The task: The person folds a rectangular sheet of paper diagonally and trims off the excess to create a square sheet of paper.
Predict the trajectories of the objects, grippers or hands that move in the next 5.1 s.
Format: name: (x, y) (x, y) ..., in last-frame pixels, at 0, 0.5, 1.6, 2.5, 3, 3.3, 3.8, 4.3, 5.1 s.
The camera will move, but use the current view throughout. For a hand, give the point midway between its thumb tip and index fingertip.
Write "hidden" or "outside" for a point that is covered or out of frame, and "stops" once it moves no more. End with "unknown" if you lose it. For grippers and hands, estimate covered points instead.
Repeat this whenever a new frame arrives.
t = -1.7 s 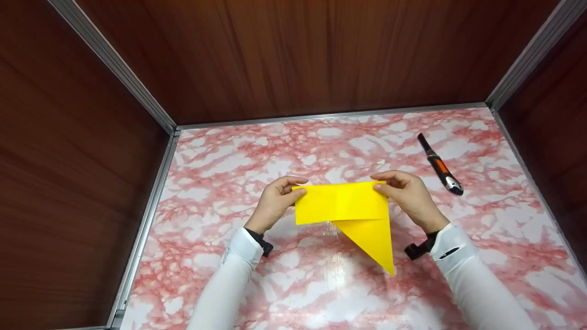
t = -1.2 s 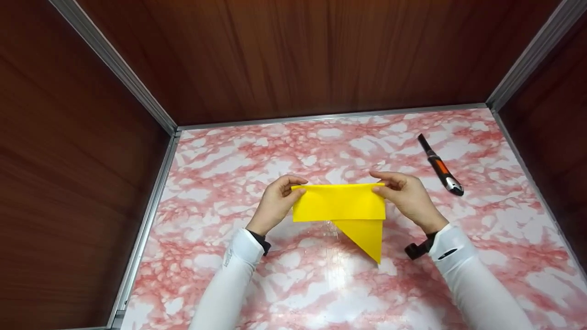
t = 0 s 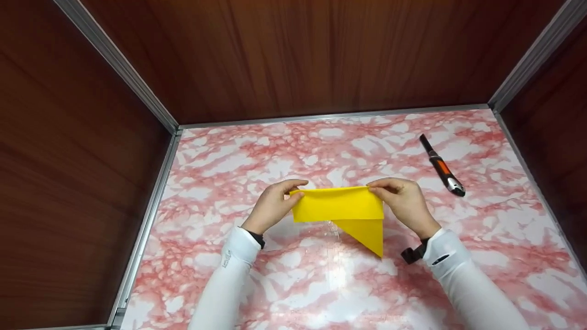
yellow folded paper sheet: (347, 210) (340, 211) (336, 213) (337, 209) (334, 212) (334, 212) (335, 215) (336, 213) (339, 202)
left hand: (311, 185) (326, 191) (346, 194) (340, 196) (337, 198) (339, 200) (338, 203) (335, 201) (330, 196)
right hand: (374, 184) (361, 186) (352, 189) (353, 202) (353, 194) (358, 191) (353, 206) (358, 204) (361, 196)

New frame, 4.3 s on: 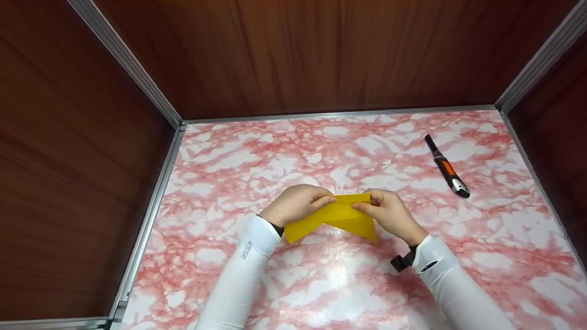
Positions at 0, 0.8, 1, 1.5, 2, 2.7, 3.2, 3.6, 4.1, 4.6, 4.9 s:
yellow folded paper sheet: (339, 212) (342, 201) (344, 200) (347, 202) (352, 200) (357, 201) (344, 205) (345, 215) (344, 217) (343, 214) (340, 212)
left hand: (338, 200) (334, 195) (331, 195) (327, 196) (320, 192) (314, 188) (346, 191) (369, 190) (368, 190) (360, 187) (356, 189)
right hand: (362, 204) (365, 195) (368, 194) (372, 195) (382, 195) (387, 196) (368, 198) (359, 198) (357, 198) (359, 197) (359, 195)

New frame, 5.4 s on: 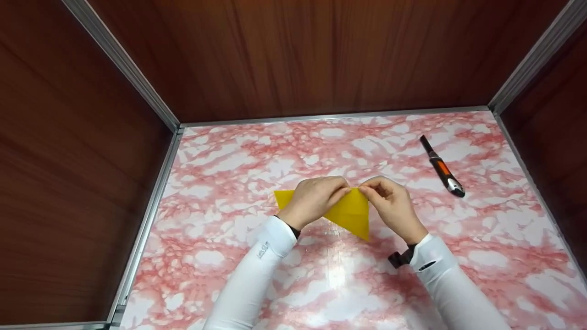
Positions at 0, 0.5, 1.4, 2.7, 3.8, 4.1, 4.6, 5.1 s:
yellow folded paper sheet: (339, 211) (337, 211) (339, 206) (346, 202) (351, 201) (352, 200) (347, 209) (348, 212)
left hand: (353, 189) (349, 189) (340, 191) (322, 186) (307, 183) (300, 180) (349, 215) (351, 218)
right hand: (365, 186) (359, 197) (364, 196) (377, 194) (385, 193) (379, 189) (366, 196) (363, 198)

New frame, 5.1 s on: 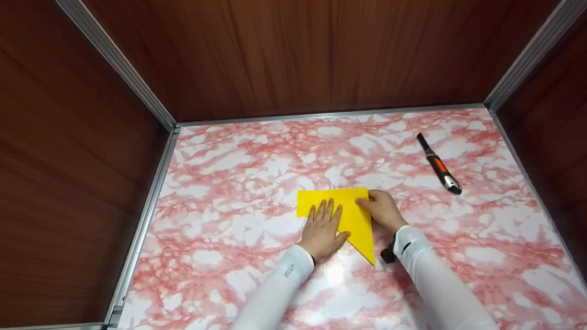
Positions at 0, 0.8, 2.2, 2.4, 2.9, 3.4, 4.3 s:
yellow folded paper sheet: (346, 210) (346, 212) (338, 200) (339, 200) (341, 201) stops
right hand: (361, 196) (362, 204) (363, 211) (363, 215) (359, 222) (355, 224) (409, 179)

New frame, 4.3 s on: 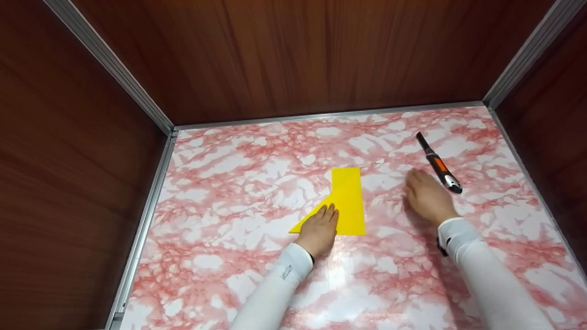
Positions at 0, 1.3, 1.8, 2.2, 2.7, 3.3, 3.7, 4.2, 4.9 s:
black and orange utility knife: (438, 164) (421, 177) (410, 193) (408, 196) (408, 196) (404, 196) (395, 208) (391, 214) (389, 217)
right hand: (409, 179) (422, 185) (412, 205) (411, 199) (415, 197) (409, 197) (398, 203) (392, 211) (391, 215)

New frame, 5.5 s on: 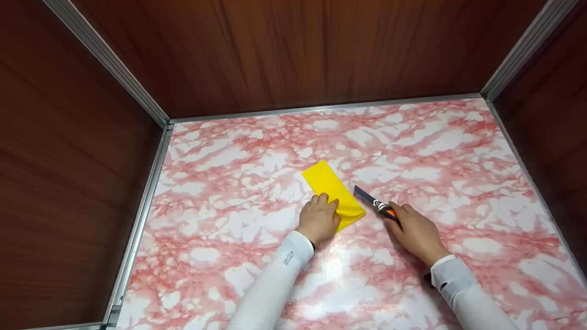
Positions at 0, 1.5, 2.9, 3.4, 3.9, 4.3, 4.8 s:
right hand: (391, 209) (393, 223) (392, 223) (397, 220) (390, 220) (386, 219) (386, 216)

